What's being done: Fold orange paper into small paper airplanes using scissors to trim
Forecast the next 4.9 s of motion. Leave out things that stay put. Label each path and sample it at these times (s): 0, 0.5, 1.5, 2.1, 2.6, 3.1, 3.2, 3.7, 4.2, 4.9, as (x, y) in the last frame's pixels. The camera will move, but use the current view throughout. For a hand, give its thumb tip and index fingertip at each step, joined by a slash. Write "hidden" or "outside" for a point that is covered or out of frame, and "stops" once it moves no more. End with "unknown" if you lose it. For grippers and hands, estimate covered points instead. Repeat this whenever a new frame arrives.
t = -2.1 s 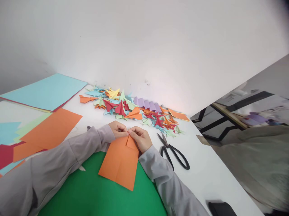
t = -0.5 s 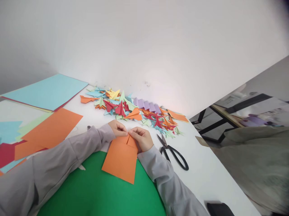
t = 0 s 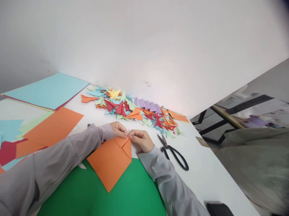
partly folded orange paper sheet: (111, 161) (108, 160) (110, 160) (127, 145) (124, 150) (123, 150) stops
left hand: (127, 138)/(125, 139) (126, 139)/(124, 141) (127, 138)/(124, 139) (125, 124)/(123, 126) (122, 131)/(126, 132) (121, 135)/(125, 133) (122, 135)/(126, 133) (119, 138)/(127, 136) (120, 146)/(127, 140) (120, 144)/(126, 135)
right hand: (127, 137)/(128, 138) (129, 139)/(129, 140) (129, 136)/(130, 138) (131, 128)/(133, 131) (130, 133)/(131, 137) (131, 136)/(133, 138) (131, 137)/(133, 138) (130, 137)/(130, 132) (132, 137)/(136, 141) (132, 140)/(130, 143)

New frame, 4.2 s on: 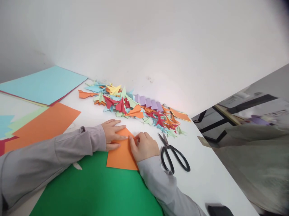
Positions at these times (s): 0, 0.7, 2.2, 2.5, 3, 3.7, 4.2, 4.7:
left hand: (118, 145)/(127, 138) (119, 143)/(125, 134) (120, 142)/(126, 130) stops
right hand: (131, 136)/(136, 140) (131, 139)/(130, 142) (129, 146)/(123, 141) (129, 146)/(123, 141) (132, 144)/(126, 138) (130, 145)/(124, 142) (129, 146)/(123, 142) unknown

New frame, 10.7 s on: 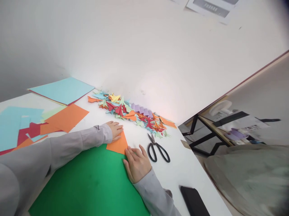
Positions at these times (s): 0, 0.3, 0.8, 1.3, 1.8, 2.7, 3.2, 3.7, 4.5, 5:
left hand: (120, 136)/(123, 130) (120, 137)/(124, 131) (120, 140)/(119, 138) (120, 139)/(117, 139) (119, 138)/(119, 138) (120, 140)/(118, 139) (121, 135)/(124, 131) (121, 133)/(125, 131) (121, 139)/(124, 139) (116, 129)/(115, 128)
right hand: (124, 159)/(124, 150) (127, 150)/(126, 141) (123, 142)/(124, 133) (121, 132)/(122, 127) (125, 131)/(125, 126) (120, 138)/(122, 130) (121, 141)/(123, 133) (123, 163)/(126, 148) (127, 129)/(124, 125) (121, 130)/(121, 129)

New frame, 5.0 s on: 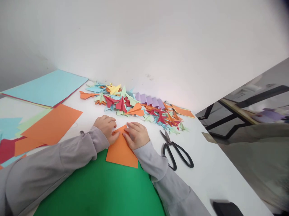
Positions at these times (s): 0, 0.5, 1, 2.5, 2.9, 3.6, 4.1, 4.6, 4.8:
partly folded orange paper sheet: (122, 149) (122, 149) (122, 149) (127, 150) stops
left hand: (117, 131)/(116, 129) (118, 134)/(116, 130) (117, 133)/(116, 130) (125, 144)/(128, 136) (122, 143)/(127, 134) (122, 142)/(127, 135) (125, 144)/(128, 136) (126, 144)/(128, 135) (124, 139)/(128, 133)
right hand: (124, 132)/(124, 130) (124, 132)/(124, 132) (123, 132)/(123, 133) (128, 129)/(126, 126) stops

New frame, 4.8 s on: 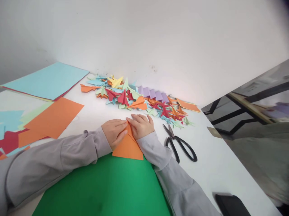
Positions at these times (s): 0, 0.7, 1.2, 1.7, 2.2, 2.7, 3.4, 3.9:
left hand: (126, 133)/(130, 127) (123, 137)/(130, 129) (124, 134)/(130, 130) (123, 136)/(127, 125) (122, 137)/(126, 126) (115, 126)/(121, 119) (120, 134)/(127, 132) (124, 134)/(128, 133)
right hand: (131, 122)/(127, 119) (130, 123)/(128, 121) (130, 122)/(128, 121) (130, 123)/(128, 121) (126, 125)/(129, 119) (127, 126)/(126, 123) (126, 128)/(126, 124) (128, 124)/(127, 122)

